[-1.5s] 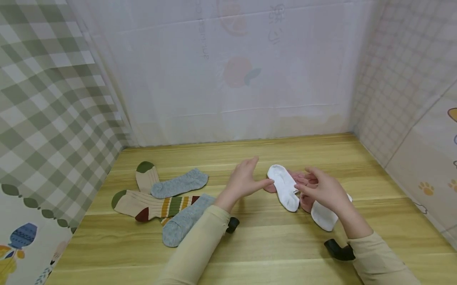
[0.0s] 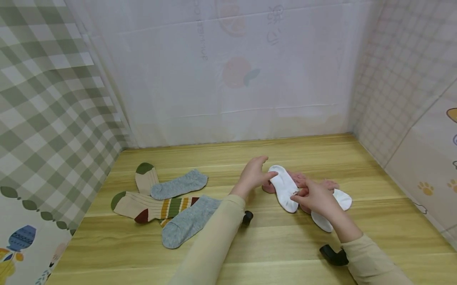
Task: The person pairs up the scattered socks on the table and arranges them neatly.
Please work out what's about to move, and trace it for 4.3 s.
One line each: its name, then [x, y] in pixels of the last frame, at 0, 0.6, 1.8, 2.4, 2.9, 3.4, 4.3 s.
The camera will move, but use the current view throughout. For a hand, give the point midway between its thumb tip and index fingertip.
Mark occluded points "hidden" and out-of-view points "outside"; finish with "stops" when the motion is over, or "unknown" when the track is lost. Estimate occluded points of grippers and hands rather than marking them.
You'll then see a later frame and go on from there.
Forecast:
white ankle sock: [283, 188] [284, 188] [284, 187] [284, 186] [283, 178] [281, 171] [261, 161]
left hand: [277, 165] [280, 168] [277, 171] [277, 168] [274, 163] [269, 160] [248, 157]
right hand: [299, 194] [298, 197] [298, 189] [297, 190] [298, 182] [298, 174] [279, 160]

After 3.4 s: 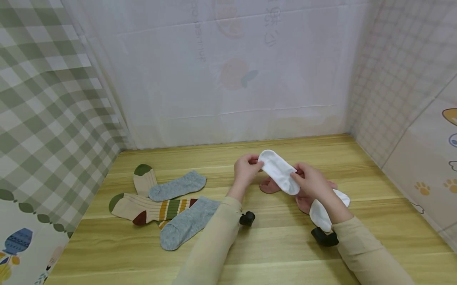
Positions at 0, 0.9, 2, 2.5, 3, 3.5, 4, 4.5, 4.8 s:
white ankle sock: [279, 172] [259, 162] [241, 165] stops
left hand: [267, 161] [247, 158] [229, 167] [227, 171] [226, 173] [226, 174] [226, 174] [223, 170] [225, 166]
right hand: [296, 174] [277, 161] [255, 160] [251, 160] stops

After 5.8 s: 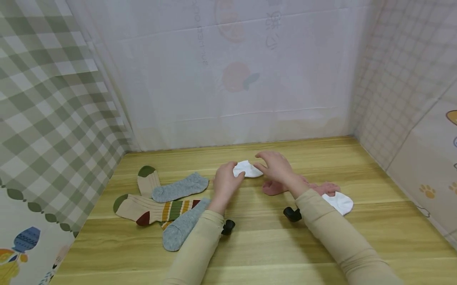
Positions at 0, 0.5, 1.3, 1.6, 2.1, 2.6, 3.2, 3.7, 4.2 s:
white ankle sock: [338, 203] [338, 203] [338, 203] [338, 203] [338, 203] [338, 203] [338, 203] [338, 203] [328, 211]
left hand: [245, 168] [254, 173] [276, 186] [286, 191] [300, 197] [311, 202] [315, 211] [318, 215] [320, 221]
right hand: [260, 161] [271, 160] [294, 164] [304, 166] [321, 170] [335, 176] [344, 187] [347, 191] [348, 197]

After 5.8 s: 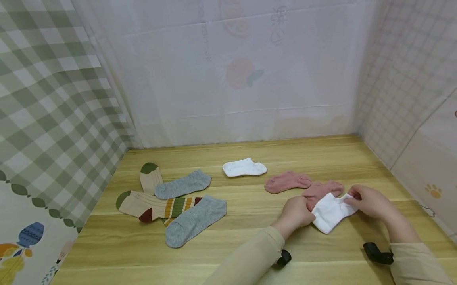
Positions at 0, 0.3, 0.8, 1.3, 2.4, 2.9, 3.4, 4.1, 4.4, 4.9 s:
white ankle sock: [333, 211] [333, 209] [331, 201] [325, 195] [300, 184] [290, 181] [280, 179] [270, 174] [266, 172] [258, 167]
right hand: [354, 201] [356, 198] [356, 193] [352, 190] [327, 180] [317, 178] [307, 176] [296, 171] [292, 169] [284, 165]

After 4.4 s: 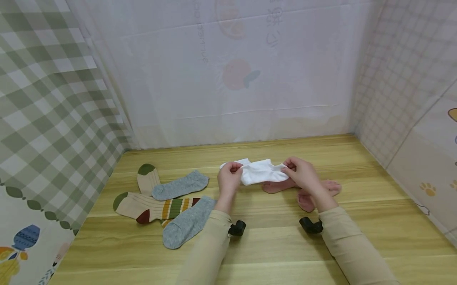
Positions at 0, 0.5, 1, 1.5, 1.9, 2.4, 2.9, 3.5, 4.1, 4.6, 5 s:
white ankle sock: [264, 172] [255, 167] [248, 165] [244, 165] [243, 165] [242, 167] [242, 168] [243, 167] [241, 166] stops
left hand: [246, 169] [239, 163] [232, 161] [229, 160] [229, 161] [227, 163] [226, 164] [230, 159] [242, 175] [245, 182] [243, 179]
right hand: [289, 168] [281, 165] [273, 163] [268, 163] [266, 163] [265, 164] [265, 164] [262, 160] [252, 173] [252, 179] [251, 175]

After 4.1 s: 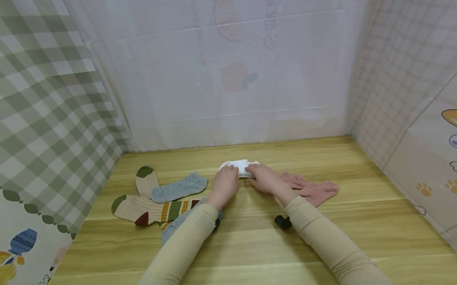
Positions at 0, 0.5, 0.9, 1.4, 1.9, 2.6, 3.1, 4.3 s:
white ankle sock: [240, 168] [239, 168] [239, 165] [238, 158] [239, 155] stops
left hand: [241, 177] [243, 183] [242, 180] [241, 171] [241, 167] [243, 166] [244, 164] [257, 169]
right hand: [251, 174] [251, 181] [250, 176] [250, 167] [249, 164] [249, 163] [253, 159] [268, 160]

